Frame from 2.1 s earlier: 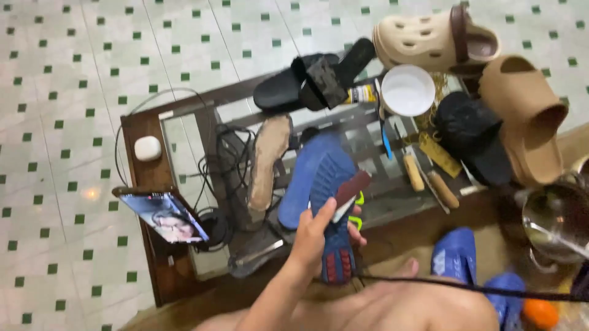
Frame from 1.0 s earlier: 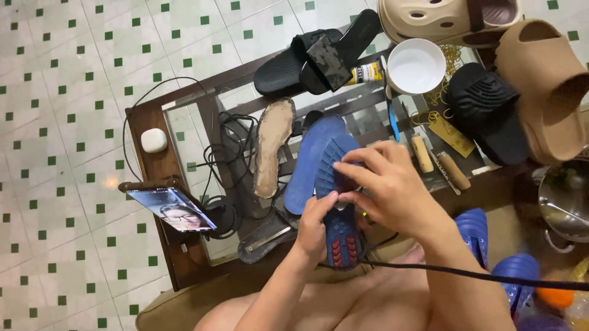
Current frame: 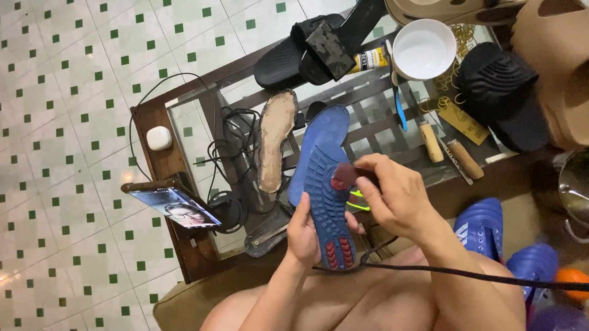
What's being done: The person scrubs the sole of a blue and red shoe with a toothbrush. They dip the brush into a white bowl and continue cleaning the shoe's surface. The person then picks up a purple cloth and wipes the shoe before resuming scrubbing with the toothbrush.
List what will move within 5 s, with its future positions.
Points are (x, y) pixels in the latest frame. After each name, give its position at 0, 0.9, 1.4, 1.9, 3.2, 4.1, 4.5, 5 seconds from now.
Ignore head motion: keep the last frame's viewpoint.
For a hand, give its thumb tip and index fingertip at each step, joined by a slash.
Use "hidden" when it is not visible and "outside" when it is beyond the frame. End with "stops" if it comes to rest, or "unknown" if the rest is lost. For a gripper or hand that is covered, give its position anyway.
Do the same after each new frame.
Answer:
blue shoe sole with red inserts: (328, 204) (333, 208) (334, 203) (334, 200) (337, 199) (315, 193) stops
folded maroon sandpaper: (347, 174) (331, 195) (351, 158) (334, 178) (351, 155) (327, 108) stops
white and blue toothbrush: (396, 85) (396, 85) (396, 85) (396, 85) (396, 85) (396, 85) (392, 85) (458, 78)
left hand: (297, 194)/(349, 198) (295, 190)/(356, 206) (301, 186)/(351, 223) (307, 183)/(352, 207) (313, 187)/(349, 209) (289, 180)/(335, 177) (288, 179)/(335, 175) (291, 186)/(324, 173)
right hand: (359, 183)/(358, 170) (343, 204)/(341, 180) (366, 145)/(355, 157) (354, 151)/(346, 163) (367, 143)/(351, 152) (341, 104)/(347, 90) (392, 104)/(401, 100) (461, 98)/(470, 96)

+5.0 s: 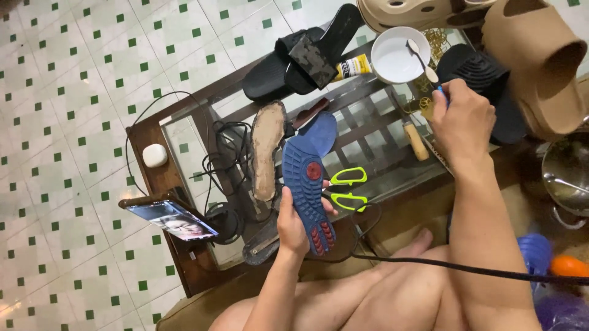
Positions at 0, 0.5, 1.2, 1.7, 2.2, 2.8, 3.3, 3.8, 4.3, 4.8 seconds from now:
white and blue toothbrush: (433, 77) (422, 85) (425, 96) (428, 93) (417, 97) (415, 103) (416, 104) (410, 115) (322, 186) (326, 175)
left hand: (282, 189)/(314, 175) (280, 190)/(312, 174) (278, 186)/(324, 177) (276, 185)/(323, 176) (274, 185)/(319, 177) (274, 187)/(315, 177) (274, 187)/(316, 178) (274, 186)/(313, 171) (268, 187)/(311, 175) (269, 188)/(313, 176)
right hand: (439, 95)/(447, 93) (429, 95)/(436, 102) (437, 106)/(433, 111) (436, 109)/(433, 107) (425, 112)/(431, 109) (423, 121)/(428, 119) (420, 121)/(426, 119) (415, 133)/(418, 128) (340, 191)/(339, 186) (343, 177)/(342, 176)

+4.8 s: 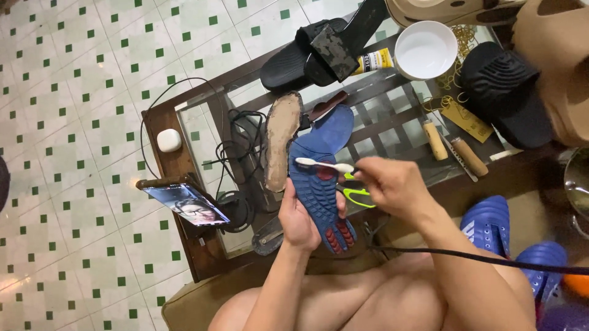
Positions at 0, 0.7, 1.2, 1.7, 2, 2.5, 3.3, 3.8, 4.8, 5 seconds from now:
white and blue toothbrush: (346, 168) (356, 149) (343, 168) (352, 158) (352, 160) (355, 145) (352, 170) (363, 148) (356, 163) (362, 157)
left hand: (283, 180)/(328, 170) (287, 180)/(337, 174) (289, 181)/(337, 178) (290, 181)/(337, 179) (289, 181)/(336, 181) (290, 181)/(338, 180) (284, 187)/(324, 171) (284, 187)/(326, 170) (282, 185)/(321, 167) (282, 185)/(322, 167)
right hand: (360, 172)/(358, 171) (367, 158)/(365, 156) (361, 167)/(358, 167) (363, 164)/(361, 163) (362, 166)/(360, 164) (366, 155)/(363, 153) (368, 170)/(361, 172) (375, 158)/(371, 156) (375, 162)/(370, 160) (375, 161)/(369, 162)

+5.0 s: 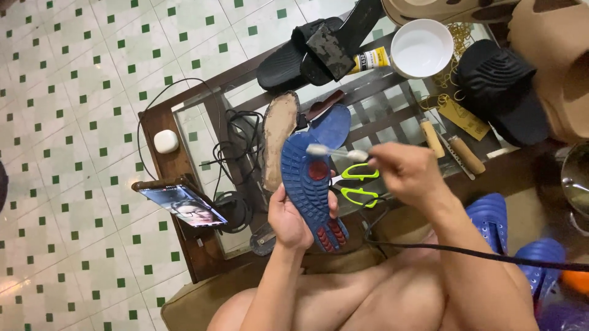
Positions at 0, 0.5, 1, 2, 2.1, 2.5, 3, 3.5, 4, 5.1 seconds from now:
blue shoe sole with red inserts: (307, 190) (312, 191) (320, 197) (320, 193) (319, 193) (316, 191) (317, 191) (316, 191) (316, 190) (303, 188)
white and blue toothbrush: (359, 155) (366, 142) (361, 155) (358, 157) (350, 172) (355, 164) (358, 148) (346, 165) (360, 148) (351, 180)
left hand: (280, 185)/(319, 166) (281, 182)/(327, 172) (286, 177)/(335, 176) (282, 176)/(332, 177) (280, 176)/(331, 178) (279, 178)/(323, 177) (281, 178)/(326, 179) (280, 178)/(327, 179) (281, 178)/(326, 181) (263, 177)/(311, 176)
right hand: (372, 160)/(366, 161) (377, 142)/(375, 141) (370, 149)/(365, 152) (368, 152)/(364, 154) (363, 160)/(360, 162) (367, 156)/(362, 157) (371, 151)/(367, 153) (361, 162)/(361, 164) (369, 156)/(368, 155) (365, 172)/(364, 175)

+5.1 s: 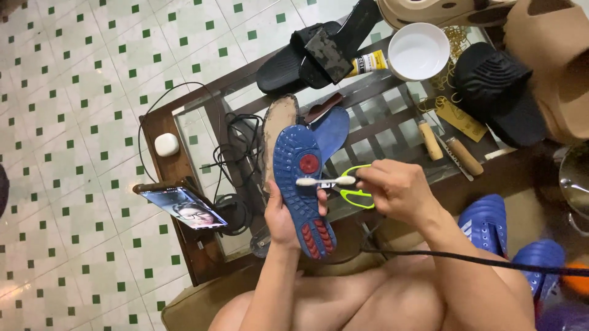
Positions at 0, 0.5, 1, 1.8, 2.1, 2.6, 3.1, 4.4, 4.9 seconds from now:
white and blue toothbrush: (348, 181) (358, 158) (360, 153) (350, 160) (351, 156) (362, 139) (350, 167) (351, 173) (361, 158)
left hand: (260, 179)/(308, 178) (261, 181)/(308, 175) (260, 181)/(307, 175) (266, 180)/(316, 182) (269, 180)/(320, 183) (274, 180)/(323, 184) (270, 179)/(319, 183) (269, 178)/(317, 181) (277, 176)/(321, 180)
right hand: (361, 173)/(361, 176) (372, 162)/(366, 164) (373, 156)/(370, 160) (364, 156)/(362, 156) (364, 155)/(361, 154) (369, 148)/(368, 148) (365, 157)/(359, 158) (363, 160)/(356, 162) (370, 154)/(369, 153)

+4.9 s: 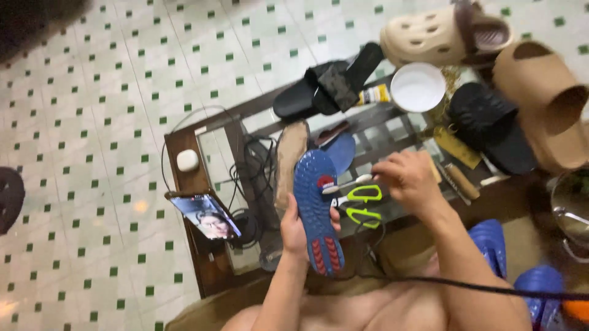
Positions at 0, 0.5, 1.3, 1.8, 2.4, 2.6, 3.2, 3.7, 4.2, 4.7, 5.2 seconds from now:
blue shoe sole with red inserts: (315, 210) (318, 207) (317, 198) (317, 202) (319, 192) (319, 191) (324, 191) stops
white and blue toothbrush: (364, 178) (362, 182) (366, 168) (364, 180) (362, 173) (356, 182) (361, 173) (366, 173) (351, 192) (359, 176) (358, 186)
left hand: (284, 192)/(326, 198) (288, 190)/(325, 183) (285, 184)/(327, 181) (297, 198)/(324, 186) (295, 197)/(316, 182) (299, 198)/(317, 184) (301, 211)/(321, 179) (298, 212)/(317, 179) stops
right hand: (372, 175)/(372, 175) (373, 183)/(369, 172) (380, 171)/(373, 162) (377, 183)/(370, 174) (376, 180)/(369, 169) (371, 187)/(364, 177) (377, 178)/(371, 169) (376, 178)/(372, 178) (369, 184)/(364, 188) (371, 179)/(368, 183) (373, 184)/(371, 187)

